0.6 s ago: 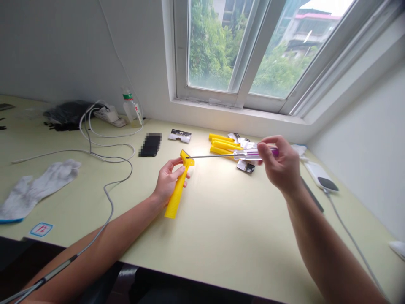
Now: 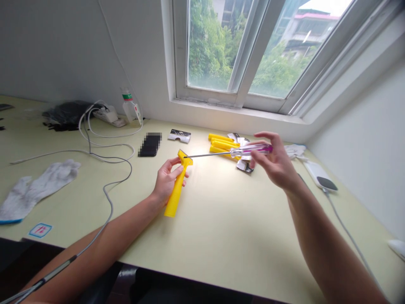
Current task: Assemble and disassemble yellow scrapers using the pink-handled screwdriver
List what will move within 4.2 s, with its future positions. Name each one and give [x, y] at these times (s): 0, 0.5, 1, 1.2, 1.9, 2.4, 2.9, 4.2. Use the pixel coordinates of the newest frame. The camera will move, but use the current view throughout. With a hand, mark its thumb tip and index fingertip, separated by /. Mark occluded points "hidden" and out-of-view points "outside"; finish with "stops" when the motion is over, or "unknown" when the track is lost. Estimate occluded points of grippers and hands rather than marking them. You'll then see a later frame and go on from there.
pink-handled screwdriver: [234, 152] [237, 152] [208, 167] [209, 185] stops
yellow scraper: [178, 182] [179, 183] [178, 182] [181, 181] [222, 162] [243, 146] [277, 133] [251, 142]
black and white packaging card: [180, 136] [180, 136] [180, 136] [180, 136] [180, 136] [183, 138] [228, 138] [234, 139]
left hand: [187, 166]/[184, 159] [187, 167]/[184, 160] [183, 167]/[180, 156] [188, 169]/[185, 158] [199, 150]/[199, 147] [190, 140]/[178, 127] [226, 156]/[227, 132] [231, 170]/[239, 124]
right hand: [251, 152]/[254, 138] [252, 152]/[255, 145] [219, 171]/[217, 159] [218, 179]/[213, 169] [234, 156]/[233, 157] [259, 142]/[259, 145] [307, 128]/[299, 132] [272, 136]/[269, 140]

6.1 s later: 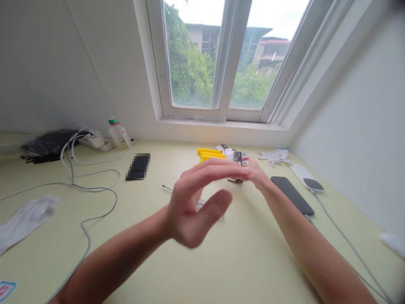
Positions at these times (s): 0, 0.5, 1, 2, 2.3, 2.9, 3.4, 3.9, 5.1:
yellow scraper: hidden [215, 171] [201, 169] [217, 178] [211, 177] [214, 178] [224, 179] [219, 176] [222, 167]
black and white packaging card: hidden [233, 175] [234, 171] [237, 161] [222, 157] [221, 158] [228, 160] [225, 156] [227, 151]
yellow scraper: [210, 151] [210, 151] [210, 151] [196, 161] [192, 163] [185, 169] [181, 171] [183, 168] [183, 166]
black and white packaging card: hidden hidden hidden [202, 152] [187, 157] [181, 161] [177, 162] [178, 159] [181, 155]
yellow scraper with card sleeve: hidden hidden hidden [209, 162] [199, 164] [204, 168] [203, 169] [204, 167] [204, 163]
yellow scraper with card sleeve: hidden hidden hidden [214, 166] [205, 164] [209, 173] [210, 175] [211, 171] [210, 166]

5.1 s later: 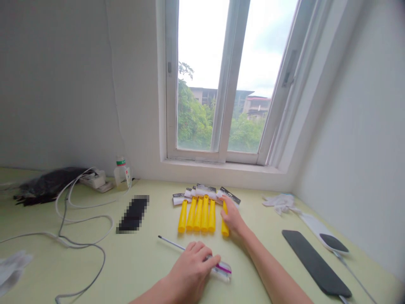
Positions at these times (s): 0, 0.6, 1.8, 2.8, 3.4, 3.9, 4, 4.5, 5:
pink-handled screwdriver: [198, 257] [203, 263] stops
yellow scraper: [225, 215] [223, 218] [241, 213] [238, 210] stops
black and white packaging card: [229, 198] [238, 202] [248, 207] stops
yellow scraper: [184, 214] [182, 210] [186, 202] [170, 194] [201, 229] [204, 239] [205, 243] [216, 240] [210, 259]
black and white packaging card: [181, 199] [181, 198] [181, 194] [169, 184] [207, 214] [212, 221] [211, 224] [215, 260] [204, 274]
yellow scraper with card sleeve: [192, 211] [193, 209] [195, 201] [200, 213] stops
yellow scraper with card sleeve: [206, 209] [206, 210] [217, 202] [219, 206] stops
yellow scraper with card sleeve: [213, 213] [212, 213] [223, 205] stops
left hand: [206, 275]/[220, 262] [193, 217]/[196, 209] [198, 208]/[198, 203] [172, 206]/[173, 197] [193, 252]/[198, 240] [196, 254]/[191, 226] [196, 244]/[189, 215] [199, 270]/[209, 262] [191, 279]/[196, 278]
right hand: [223, 211]/[218, 199] [219, 211]/[215, 204] [206, 219]/[205, 208] [212, 217]/[207, 210] [222, 210]/[219, 203] [221, 215]/[218, 204] [220, 217]/[217, 201] [227, 212]/[226, 192] [225, 218]/[223, 205]

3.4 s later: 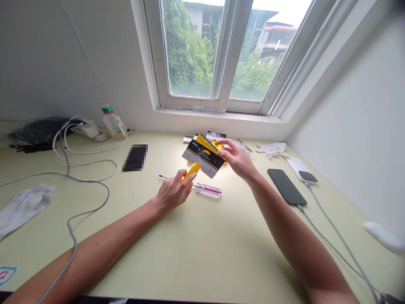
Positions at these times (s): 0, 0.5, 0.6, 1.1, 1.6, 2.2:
yellow scraper: [197, 166] [200, 173] [200, 175] [210, 174] [204, 186] [207, 187]
black and white packaging card: [203, 157] [208, 162] [207, 164] [210, 187] [199, 196] [205, 206]
left hand: [190, 183]/[195, 174] [193, 183]/[188, 163] [192, 176]/[186, 155] [195, 192]/[203, 187] [189, 197]/[192, 197] [194, 207]/[193, 212]
right hand: [218, 151]/[216, 146] [217, 154]/[214, 147] [216, 156]/[214, 144] [223, 151]/[224, 136] [220, 158]/[219, 148] [204, 177]/[205, 180]

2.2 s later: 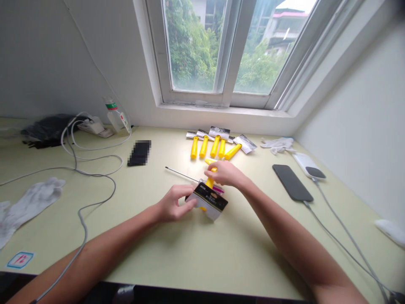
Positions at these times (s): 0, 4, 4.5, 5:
yellow scraper: [209, 182] [235, 192] [234, 190] [234, 188]
black and white packaging card: [208, 201] [169, 166] stops
right hand: [207, 172]/[208, 175] [221, 188]/[227, 198] [222, 188]/[228, 198] [225, 186]/[228, 195]

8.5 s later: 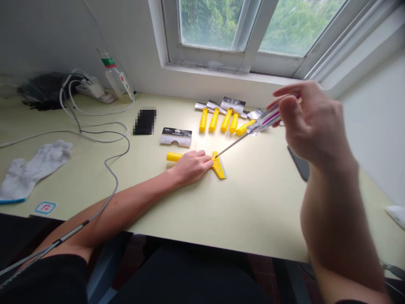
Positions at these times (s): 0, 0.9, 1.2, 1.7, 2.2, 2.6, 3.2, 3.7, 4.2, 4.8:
pink-handled screwdriver: [251, 131] [252, 129] [249, 128] [246, 129] [249, 132] [256, 128] [247, 125] [246, 127] [250, 132] [256, 139]
left hand: [206, 164]/[206, 169] [207, 164]/[207, 168] [208, 165]/[206, 168] [208, 165]/[207, 169] [208, 165]/[207, 168] [208, 165]/[205, 169] [206, 165]/[204, 170] [205, 164]/[205, 169] [205, 165]/[205, 169] [209, 167]/[214, 165]
right hand: [283, 102]/[273, 96] [286, 99]/[277, 88] [293, 95]/[278, 91] [270, 107]/[266, 92] [279, 102]/[268, 90] [291, 96]/[290, 79] [263, 95]/[265, 101] [257, 104]/[256, 97] unknown

